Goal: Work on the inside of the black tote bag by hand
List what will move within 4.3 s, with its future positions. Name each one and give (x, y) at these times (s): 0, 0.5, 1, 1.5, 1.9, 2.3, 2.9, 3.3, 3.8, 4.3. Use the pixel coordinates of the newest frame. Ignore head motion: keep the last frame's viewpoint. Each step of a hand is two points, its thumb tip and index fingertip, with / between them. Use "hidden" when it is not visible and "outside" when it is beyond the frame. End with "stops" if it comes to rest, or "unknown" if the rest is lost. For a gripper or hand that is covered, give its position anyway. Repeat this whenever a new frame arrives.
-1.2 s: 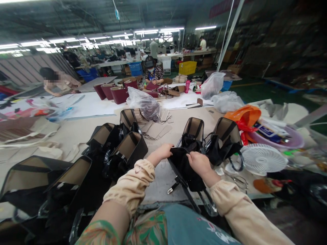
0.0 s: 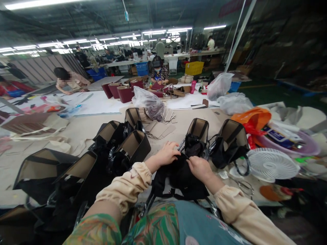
right hand: (189, 161)/(192, 164) (190, 159)/(192, 164) (188, 159)/(191, 164) (184, 156)/(186, 154) (185, 155)/(186, 156) (186, 155)/(188, 158) (186, 155)/(187, 156) (186, 153)/(190, 159) (185, 155)/(187, 155) (184, 153)/(185, 155)

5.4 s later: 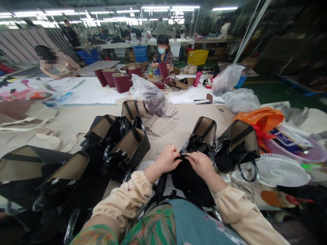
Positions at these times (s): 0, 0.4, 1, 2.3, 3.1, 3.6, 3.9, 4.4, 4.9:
left hand: (181, 161)/(180, 158) (176, 161)/(176, 155) (174, 161)/(174, 154) (179, 159)/(180, 155) (181, 158)/(184, 155) (181, 158)/(181, 154) (181, 156)/(182, 154) stops
right hand: (187, 158)/(185, 155) (188, 157)/(186, 155) (185, 161)/(184, 158) (182, 157)/(180, 158) (189, 161)/(188, 147) (188, 157)/(186, 153) stops

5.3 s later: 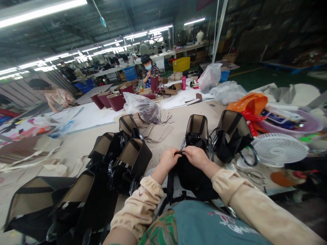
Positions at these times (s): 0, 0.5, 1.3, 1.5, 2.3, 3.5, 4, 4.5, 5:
black tote bag: (191, 179) (190, 179) (187, 180) (187, 181) (185, 184) (189, 180) (190, 197) (193, 206) (190, 214)
left hand: (180, 155)/(181, 152) (179, 154)/(181, 152) (174, 160)/(171, 160) (173, 160)/(171, 161) (170, 163)/(167, 167) (171, 162)/(167, 165) (166, 176)/(163, 180) (173, 183)/(170, 175) (172, 191)/(170, 182)
right hand: (183, 152)/(182, 152) (183, 155)/(180, 152) (179, 154)/(178, 153) (178, 154)/(178, 154) (173, 157)/(173, 154) (185, 158)/(187, 155) (187, 168)/(191, 170) (187, 174)/(191, 173) (185, 198)/(185, 189)

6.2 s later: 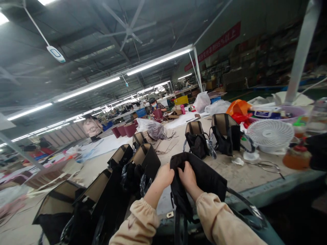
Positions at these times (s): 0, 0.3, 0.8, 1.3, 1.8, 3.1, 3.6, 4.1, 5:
black tote bag: (195, 182) (195, 183) (195, 180) (195, 179) (196, 179) (198, 176) (197, 177) (197, 177) (195, 179)
left hand: (171, 169)/(173, 169) (172, 168)/(175, 168) (175, 166)/(173, 159) (176, 158)/(174, 156) (175, 158)/(174, 158) (174, 159)/(174, 161) (173, 159)/(174, 161) (174, 158)/(175, 160) (172, 160)/(171, 166)
right hand: (180, 167)/(182, 163) (180, 166)/(178, 166) (179, 164)/(179, 163) (179, 162)/(178, 160) (181, 161)/(180, 158) (187, 154)/(184, 150) (181, 156)/(178, 150) (178, 155)/(176, 154) (179, 156)/(179, 152)

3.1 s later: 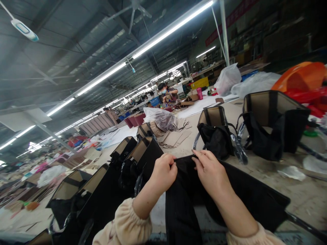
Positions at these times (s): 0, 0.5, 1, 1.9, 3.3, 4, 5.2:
black tote bag: (211, 199) (209, 201) (208, 201) (204, 202) (208, 200) (208, 198) (212, 197)
right hand: (195, 158)/(192, 151) (185, 160)/(181, 150) (181, 159)/(179, 156) (182, 161)/(182, 154) (189, 167)/(189, 169) (190, 170)/(190, 173) (187, 158)/(184, 149)

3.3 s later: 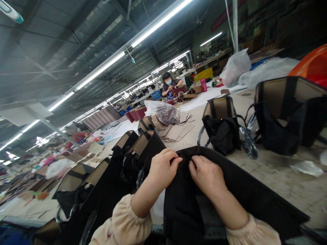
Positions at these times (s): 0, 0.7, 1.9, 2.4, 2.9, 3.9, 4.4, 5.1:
left hand: (180, 158)/(180, 159) (181, 159)/(180, 162) (183, 157)/(181, 161) (183, 155)/(180, 160) (185, 158)/(181, 157) (182, 156)/(178, 163) (183, 160)/(179, 162) (186, 160)/(178, 166)
right hand: (193, 161)/(193, 163) (195, 165)/(194, 168) (192, 152)/(189, 143) (190, 150)/(190, 148) (190, 150)/(191, 150) (191, 149)/(190, 150) stops

